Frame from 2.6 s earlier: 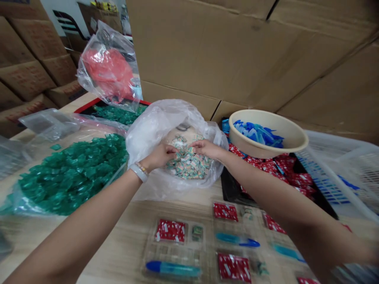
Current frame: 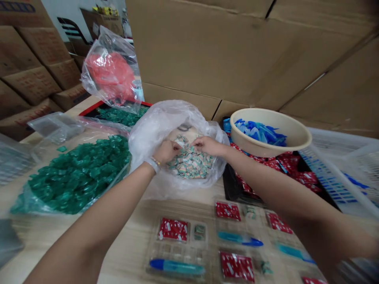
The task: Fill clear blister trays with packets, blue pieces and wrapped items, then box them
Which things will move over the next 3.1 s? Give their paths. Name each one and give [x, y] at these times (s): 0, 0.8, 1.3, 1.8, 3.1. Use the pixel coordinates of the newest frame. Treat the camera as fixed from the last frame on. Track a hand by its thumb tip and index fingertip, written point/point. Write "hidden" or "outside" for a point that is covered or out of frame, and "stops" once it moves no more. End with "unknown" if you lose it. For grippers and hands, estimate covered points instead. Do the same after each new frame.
small green-and-white wrapped items: [179, 148] [182, 159] [182, 159] [185, 157] [183, 166]
small green-and-white wrapped items: [193, 147] [196, 157] [195, 159] [198, 155] [199, 164]
left hand: [179, 152]/[181, 151] [184, 161]/[188, 161] [183, 160]/[188, 158] [187, 160]/[188, 153] [189, 174]/[189, 175]
right hand: [195, 150]/[189, 151] [197, 158]/[192, 158] [198, 162]/[194, 163] [198, 157]/[202, 152] [201, 170]/[196, 168]

